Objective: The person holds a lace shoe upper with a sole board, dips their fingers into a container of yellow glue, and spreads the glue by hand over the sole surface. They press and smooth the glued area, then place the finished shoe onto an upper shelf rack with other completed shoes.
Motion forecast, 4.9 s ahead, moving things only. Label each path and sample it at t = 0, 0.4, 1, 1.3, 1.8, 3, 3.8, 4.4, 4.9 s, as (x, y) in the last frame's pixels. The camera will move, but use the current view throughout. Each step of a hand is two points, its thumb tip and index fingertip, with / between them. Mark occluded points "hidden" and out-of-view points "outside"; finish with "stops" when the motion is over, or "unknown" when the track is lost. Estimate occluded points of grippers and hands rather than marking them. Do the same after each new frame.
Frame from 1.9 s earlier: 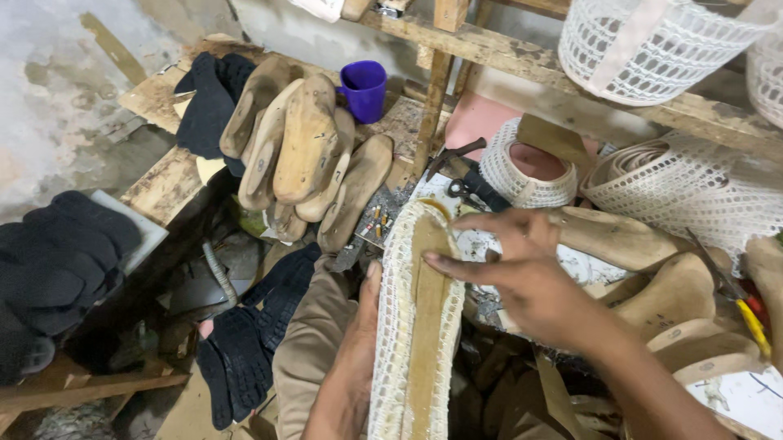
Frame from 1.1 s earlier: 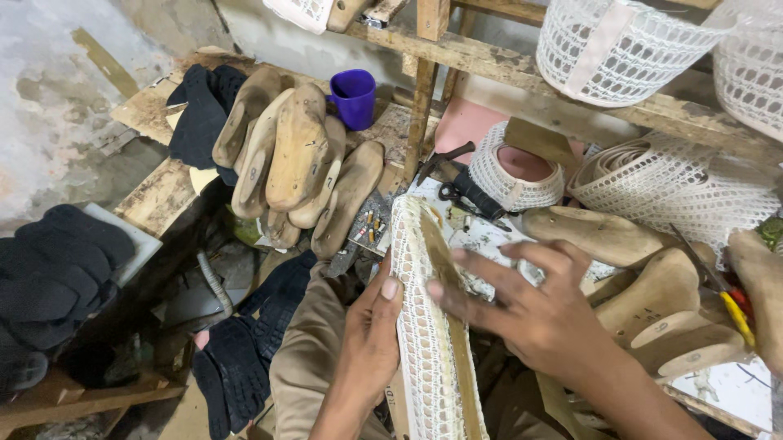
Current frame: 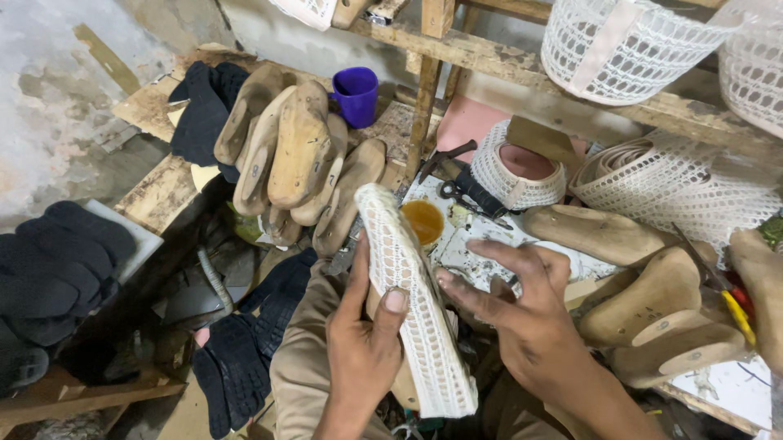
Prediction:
white lace shoe on wooden last: (416, 303) (436, 327) (423, 322) (415, 316) (419, 299) (199, 65) outside outside outside
white lace shoe on wooden last: (316, 12) (316, 12) (316, 12) (316, 12) (316, 12) (316, 12) (316, 12) outside outside
left hand: (400, 290)/(366, 238) (405, 309)/(405, 260) (364, 276)/(414, 269) (352, 266)/(405, 255) (345, 261)/(415, 238) (190, 195)/(219, 149) outside outside (319, 5)/outside
right hand: (499, 304)/(440, 286) (509, 258)/(430, 244) (505, 299)/(437, 266) (494, 327)/(467, 280) (454, 343)/(463, 293) (508, 253)/(564, 214) (579, 303)/(652, 275) (646, 327)/(738, 300) (618, 310)/(681, 271)

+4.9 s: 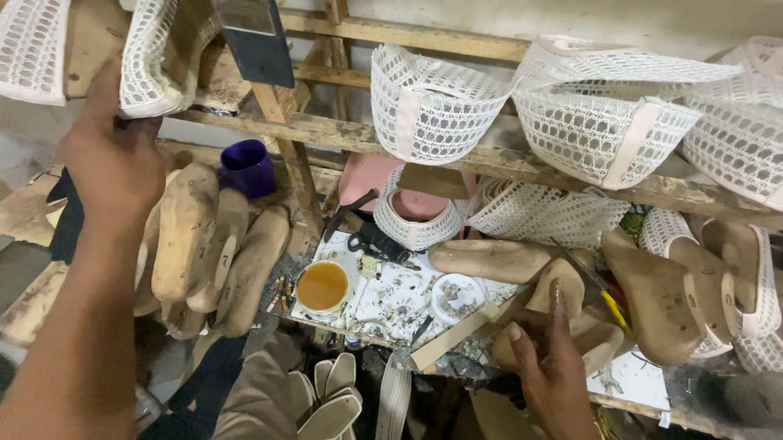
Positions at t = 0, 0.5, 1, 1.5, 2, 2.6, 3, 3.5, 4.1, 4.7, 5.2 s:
white lace shoe on wooden last: (165, 55) (171, 82) (171, 82) hidden hidden hidden hidden hidden hidden hidden hidden
white lace shoe on wooden last: hidden hidden hidden hidden hidden hidden (728, 290) (384, 358) (355, 364) (293, 389) (376, 389)
left hand: (154, 110)/(132, 54) (343, 263)/(325, 227) (345, 337)/(363, 306) (316, 325)/(346, 290) (295, 340)/(328, 302) (336, 334)/(363, 303) (399, 343)/(418, 315) (348, 363)/(388, 333) (325, 383)/(336, 356) (239, 401)/(306, 380) (334, 368)/(377, 362)
right hand: (515, 333)/(556, 285) (460, 318)/(509, 264) (552, 291)/(562, 248) (643, 282)/(650, 272) (638, 291)/(643, 273) (642, 286)/(647, 258) (774, 363)/outside (469, 358)/(483, 296) (373, 296)/(395, 247) (391, 336)/(380, 285) (446, 357)/(423, 315)

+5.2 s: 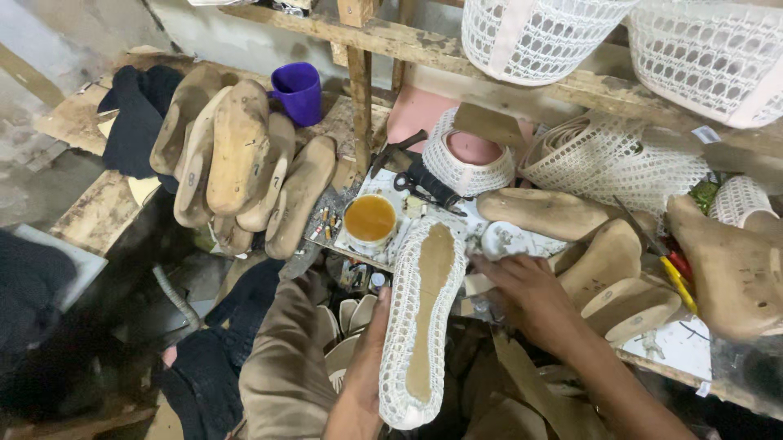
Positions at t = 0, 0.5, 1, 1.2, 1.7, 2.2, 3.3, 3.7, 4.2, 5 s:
white lace shoe on wooden last: (422, 318) (429, 315) (429, 318) (444, 297) (435, 274) (437, 273) (429, 275) (420, 281) (437, 291) (438, 294)
tan cardboard strip: (478, 282) (516, 259) (523, 247) (537, 248) (513, 252) (526, 199) (458, 270) (428, 281) (433, 296) (448, 296)
left hand: (384, 292)/(424, 294) (400, 290)/(435, 293) (408, 352)/(398, 318) (410, 328)/(408, 298) (416, 303)/(393, 278) (418, 306)/(397, 275) (418, 302)/(398, 281) (390, 311)/(375, 293) (383, 338)/(369, 313) (399, 349)/(381, 322)
right hand: (491, 298)/(474, 255) (504, 241)/(528, 181) (527, 219)/(558, 173) (533, 208)/(566, 168) (514, 230)/(536, 178) (521, 211)/(561, 163) (457, 273)/(515, 229) (462, 262)/(511, 206) (462, 272)/(553, 201) (486, 253)/(586, 206)

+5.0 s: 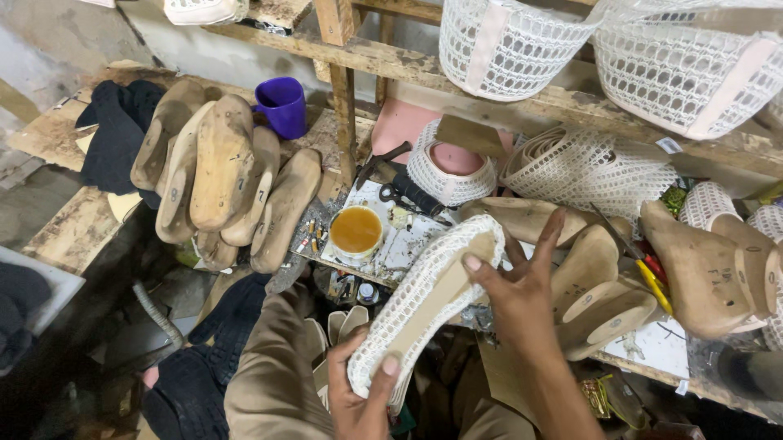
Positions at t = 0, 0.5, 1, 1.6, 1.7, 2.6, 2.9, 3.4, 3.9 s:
white lace shoe on wooden last: (426, 303) (397, 325) (317, 317) (327, 310) (330, 309) (328, 304) (346, 292) (348, 284) (340, 286)
tan cardboard strip: (434, 306) (406, 348) (328, 338) (336, 336) (337, 335) (342, 321) (367, 311) (374, 302) (361, 280)
left hand: (388, 360)/(370, 333) (337, 366)/(396, 335) (266, 340)/(325, 312) (272, 322)/(325, 305) (277, 321)/(329, 305) (285, 297)/(308, 272) (309, 286)/(319, 261) (313, 273)/(314, 249) (304, 266)/(306, 243)
right hand: (471, 262)/(565, 214) (418, 279)/(456, 188) (359, 272)/(353, 217) (365, 258)/(361, 225) (366, 261)/(366, 231) (387, 230)/(369, 239) (383, 311)/(343, 264) (387, 296)/(345, 247) (393, 324)/(354, 290)

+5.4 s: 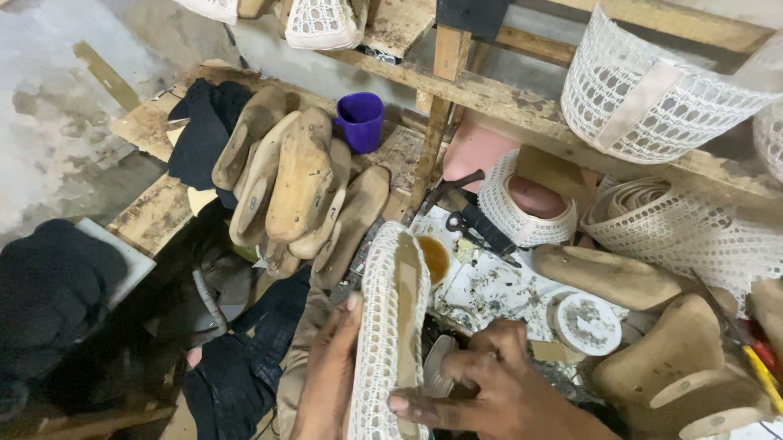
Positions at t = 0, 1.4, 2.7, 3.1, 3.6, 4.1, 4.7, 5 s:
white lace shoe on wooden last: (389, 332) (372, 319) (398, 303) (389, 308) (394, 323) (397, 326) (386, 326) (374, 308)
tan cardboard strip: (409, 342) (385, 322) (413, 299) (410, 314) (423, 327) (428, 338) (406, 321) (409, 329)
left hand: (351, 301)/(381, 300) (347, 309)/(349, 284) (371, 283)/(370, 262) (368, 292)/(365, 261) (377, 304)/(372, 269) (387, 313)/(377, 276) (353, 302)/(362, 278) (362, 310)/(326, 267)
right hand: (454, 390)/(404, 389) (446, 279)/(443, 284) (455, 351)/(413, 294) (460, 366)/(421, 337) (463, 333)/(401, 348) (459, 336)/(416, 299) (418, 415)/(385, 429) (483, 324)/(472, 270)

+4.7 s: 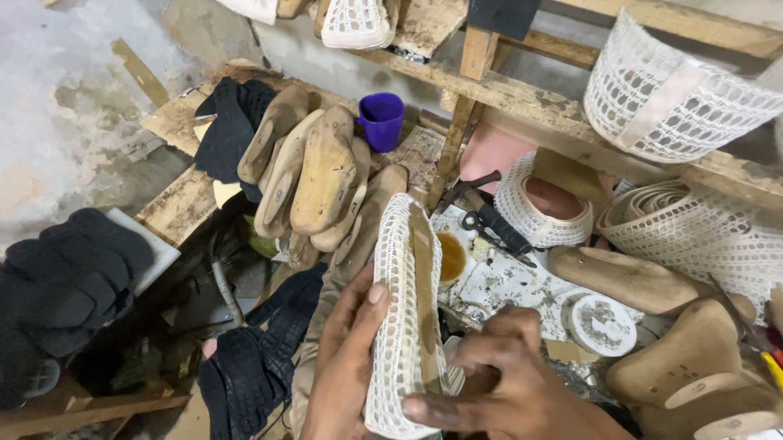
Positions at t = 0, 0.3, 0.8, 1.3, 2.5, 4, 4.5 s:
white lace shoe on wooden last: (406, 315) (397, 296) (399, 304) (413, 326) (357, 326) (400, 338) (411, 345)
tan cardboard strip: (426, 312) (428, 319) (432, 332) (436, 345) (348, 308) (445, 316) (456, 328)
left hand: (377, 290)/(383, 269) (386, 297)/(351, 257) (384, 297)/(358, 257) (386, 312)/(394, 284) (284, 352)/(320, 308) (390, 345)/(382, 314) (420, 358)/(391, 310)
right hand: (439, 398)/(410, 406) (502, 316)/(494, 262) (459, 374)/(444, 409) (482, 320)/(432, 287) (445, 298)/(441, 253) (446, 382)/(432, 351) (456, 388)/(429, 363)

